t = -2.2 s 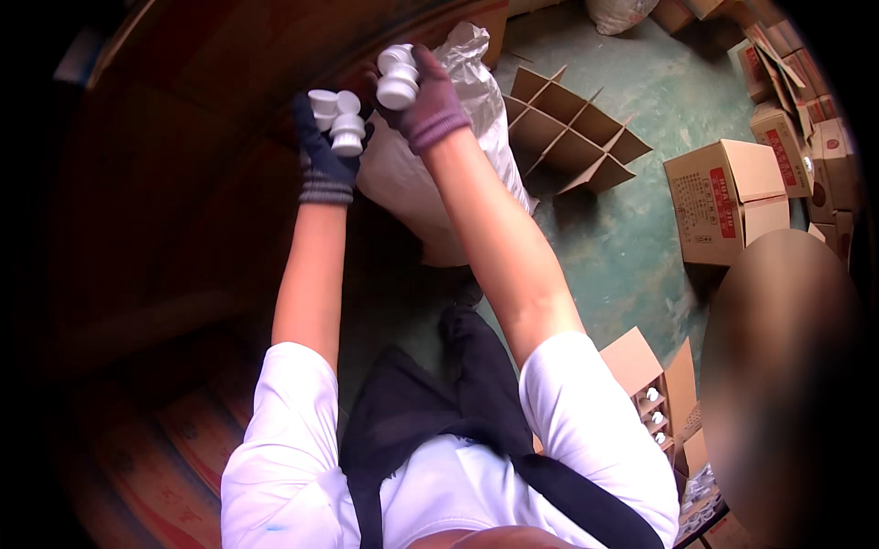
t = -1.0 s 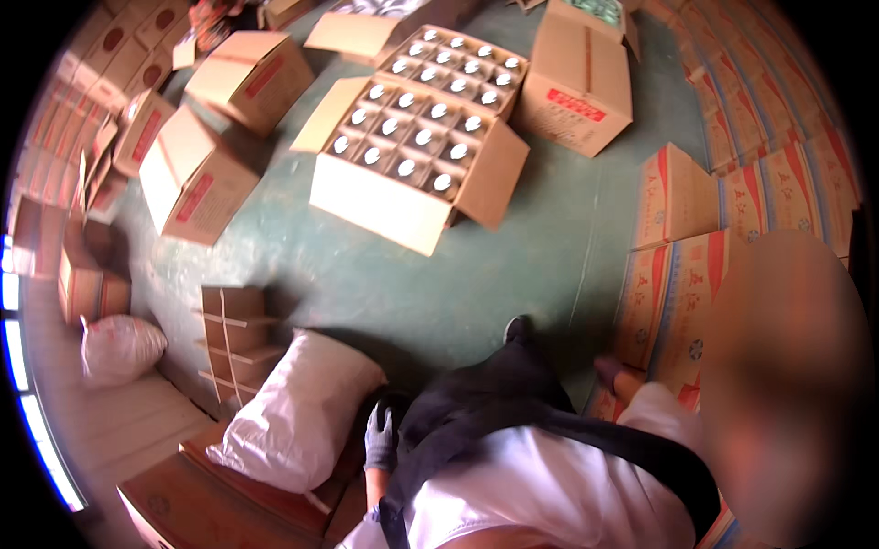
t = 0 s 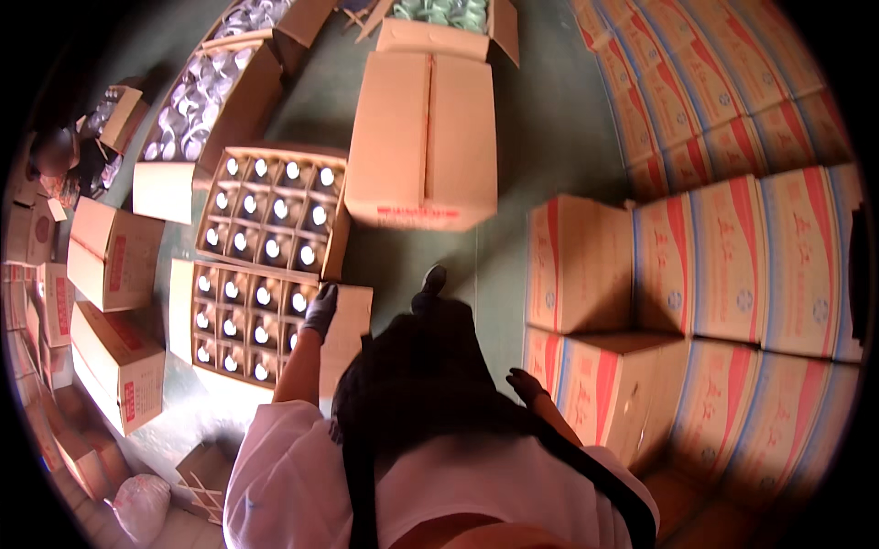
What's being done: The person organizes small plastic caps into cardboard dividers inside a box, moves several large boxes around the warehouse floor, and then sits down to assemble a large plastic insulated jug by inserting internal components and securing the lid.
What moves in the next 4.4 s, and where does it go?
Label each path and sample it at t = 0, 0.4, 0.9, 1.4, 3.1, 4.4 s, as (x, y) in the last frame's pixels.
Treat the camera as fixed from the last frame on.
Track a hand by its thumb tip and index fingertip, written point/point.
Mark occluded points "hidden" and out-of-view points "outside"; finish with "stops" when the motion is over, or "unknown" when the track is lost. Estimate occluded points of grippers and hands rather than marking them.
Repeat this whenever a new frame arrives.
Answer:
large cardboard box of wrapped beige jugs: (423, 140) (428, 128) (434, 121) (423, 130) (444, 170) (408, 314)
left hand: (337, 292)/(337, 292) (425, 236)/(402, 213) (379, 197)/(372, 170) (256, 209)/(252, 191) (381, 258)/(381, 246) (326, 392)/(324, 385)
right hand: (506, 378)/(511, 370) (466, 216)/(470, 198) (428, 182)/(423, 166) (535, 159)/(528, 143) (537, 201)/(536, 212) (481, 364)/(482, 361)

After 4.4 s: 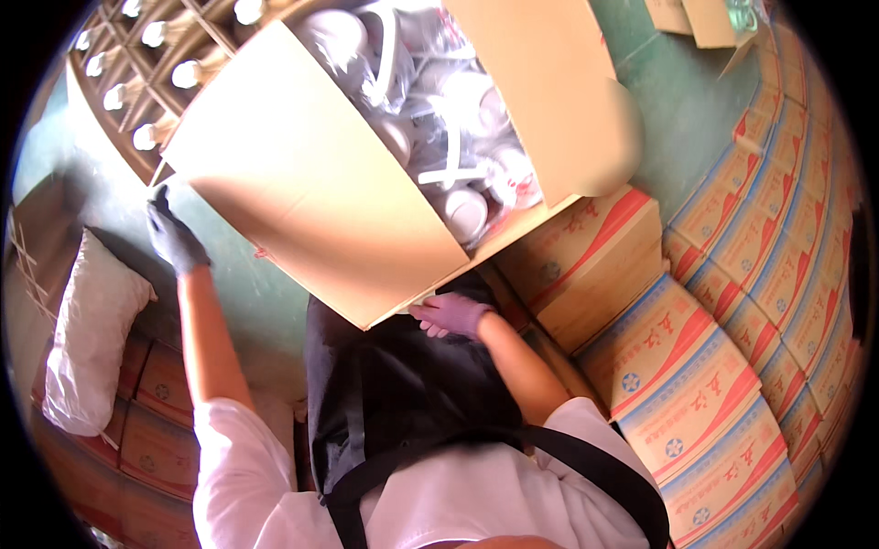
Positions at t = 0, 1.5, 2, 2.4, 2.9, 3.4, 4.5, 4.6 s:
large cardboard box of wrapped beige jugs: (391, 144) (424, 101) (535, 39) outside stops
cardboard box of green jugs: (714, 19) (714, 19) (714, 19) outside hidden hidden hidden hidden
left hand: (170, 188)/(178, 171) (315, 295)/(302, 301) (579, 148)/(558, 126) (569, 113)/(557, 119) outside outside outside outside
right hand: (425, 292)/(424, 285) (570, 102)/(549, 115) (684, 70)/(676, 72) (694, 11)/(686, 2) outside unknown

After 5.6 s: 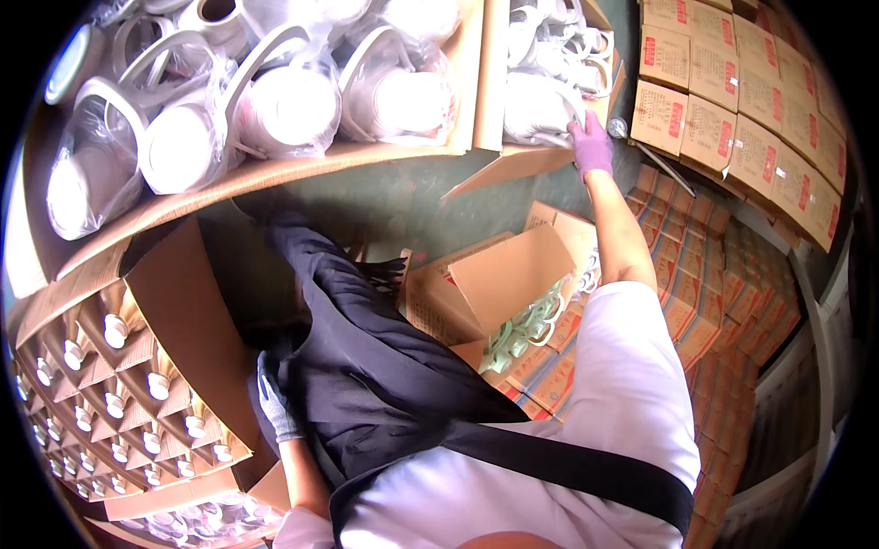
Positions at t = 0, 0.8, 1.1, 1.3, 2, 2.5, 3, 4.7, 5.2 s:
beige insulated jug body: (401, 99) (401, 99) (401, 99) (401, 99) (396, 79) (451, 186) (313, 529) (240, 409) (222, 380)
clear plastic bag with red print: (396, 104) (396, 104) (396, 104) (396, 104) (389, 81) (438, 165) (332, 511) (280, 478) (264, 523)
beige cup-shaped jug lid: (412, 102) (412, 102) (412, 102) (412, 102) (399, 75) (474, 134) hidden (361, 303) (326, 351)
round beige jug base with black center: hidden hidden hidden hidden hidden hidden hidden (194, 468) (174, 443)
left hand: (283, 371)/(264, 356) (267, 360)/(260, 342) (237, 353)/(234, 332) (186, 370)/(190, 332) (223, 395)/(194, 414) (233, 409)/(208, 425) (245, 504)/(212, 490) (305, 506)/(299, 508) (176, 467)/(163, 465)
right hand: (574, 128)/(579, 116) (377, 279)/(361, 244) (345, 309)/(334, 293) (335, 283)/(331, 275) (401, 52)/(438, 19) (644, 99)/(650, 87) outside (344, 319)/(313, 295) (356, 385)/(288, 351)

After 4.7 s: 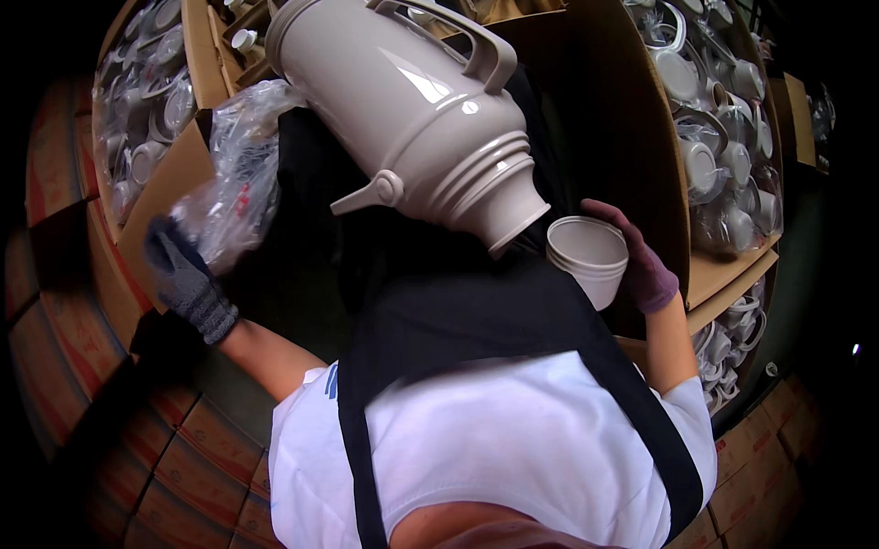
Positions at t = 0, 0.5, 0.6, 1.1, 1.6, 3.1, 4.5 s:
beige insulated jug body: (398, 110) (401, 106) (397, 116) (394, 115) (402, 147) (402, 96) (366, 87)
clear plastic bag with red print: (236, 176) (222, 67) stops
beige cup-shaped jug lid: (586, 261) (541, 229) (549, 235) (580, 200) (564, 228) hidden hidden
round beige jug base with black center: (282, 34) (296, 34) (261, 42) (229, 78) (247, 82) outside outside
silvered glass vacuum liner: hidden hidden hidden hidden hidden outside (502, 3)
left hand: (173, 224)/(167, 215) (269, 23)/(272, 9) (241, 50)/(248, 32) (221, 122)/(214, 104) (236, 152)/(242, 133) (275, 0)/(296, 11) (272, 11)/outside
right hand: (627, 228)/(591, 204) (535, 264)/(565, 168) (544, 282)/(566, 192) (537, 223)/(611, 178) (610, 170)/(572, 158) (399, 21)/outside outside

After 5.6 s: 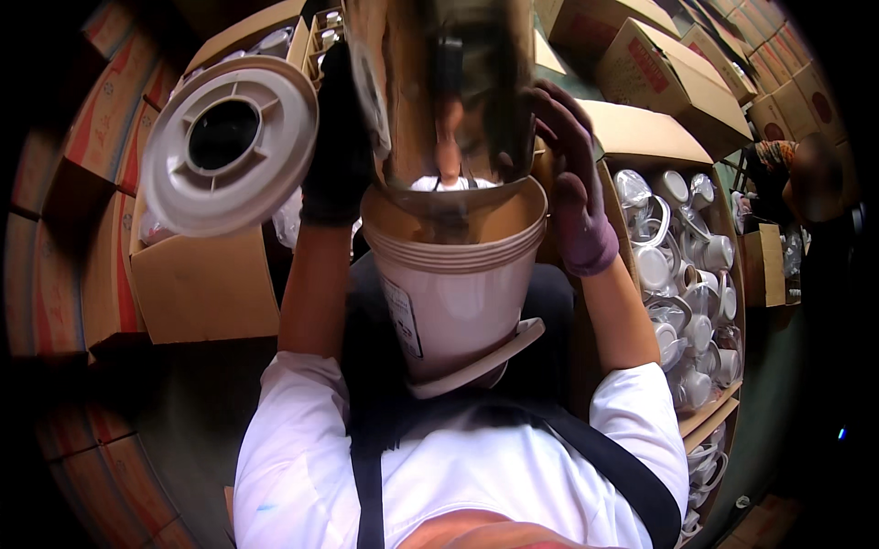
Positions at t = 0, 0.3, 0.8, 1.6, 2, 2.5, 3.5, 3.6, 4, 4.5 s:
beige insulated jug body: (453, 288) (448, 292) (452, 294) (430, 273) (465, 287) (481, 287) (466, 266) (464, 265) (458, 263) (454, 256)
round beige jug base with black center: (228, 141) (234, 260) (249, 262) (428, 164) (459, 174) (474, 167) (456, 160) (454, 157) (453, 159) (448, 170)
silvered glass vacuum liner: (442, 96) (442, 126) (449, 217) hidden hidden hidden hidden hidden hidden hidden
left hand: (327, 96)/(343, 65) (320, 190)/(342, 152) (311, 198)/(350, 165) (340, 208)/(364, 130) (475, 223)/(461, 178) (466, 195)/(463, 157) (349, 142)/(410, 146) (348, 140)/(404, 144) (347, 139)/(407, 142) (340, 165)/(384, 128)
right hand: (558, 176)/(541, 93) (537, 206)/(542, 144) (430, 194)/(422, 173) (518, 174)/(502, 122) (563, 161)/(502, 134) (545, 141)/(483, 137) (496, 212)/(515, 128) (520, 209)/(523, 124) (558, 158)/(524, 123) (623, 180)/(534, 136)

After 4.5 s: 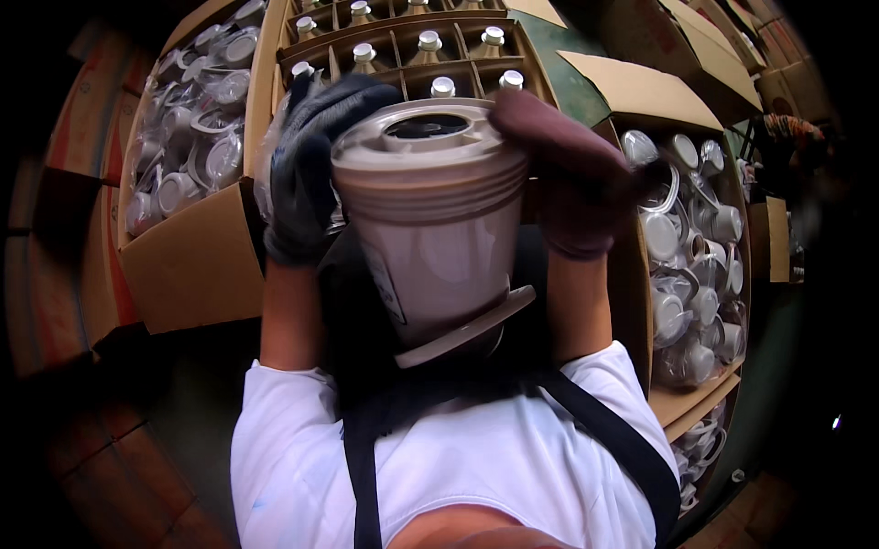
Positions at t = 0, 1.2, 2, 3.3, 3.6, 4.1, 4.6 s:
beige insulated jug body: (437, 240) (452, 264) (475, 350) (523, 329) (503, 243) (481, 241) (481, 241)
clear plastic bag with red print: (279, 137) (279, 137) (279, 137) (279, 137) (279, 137) (396, 44) (448, 34)
round beige jug base with black center: (429, 133) (416, 167) (502, 370) (565, 349) (527, 141) (498, 151) (498, 151)
left hand: (300, 139)/(354, 89) (326, 198)/(390, 170) (442, 218)/(478, 221) (482, 375)/(479, 336) (369, 213)/(308, 184) (330, 46)/(329, 33) (329, 59)/(303, 54)
right hand: (639, 148)/(533, 91) (593, 108)/(519, 82) (552, 302)/(597, 285) (658, 236)/(662, 229) (550, 87)/(578, 111) (479, 71)/(512, 8) (441, 30)/(457, 33)

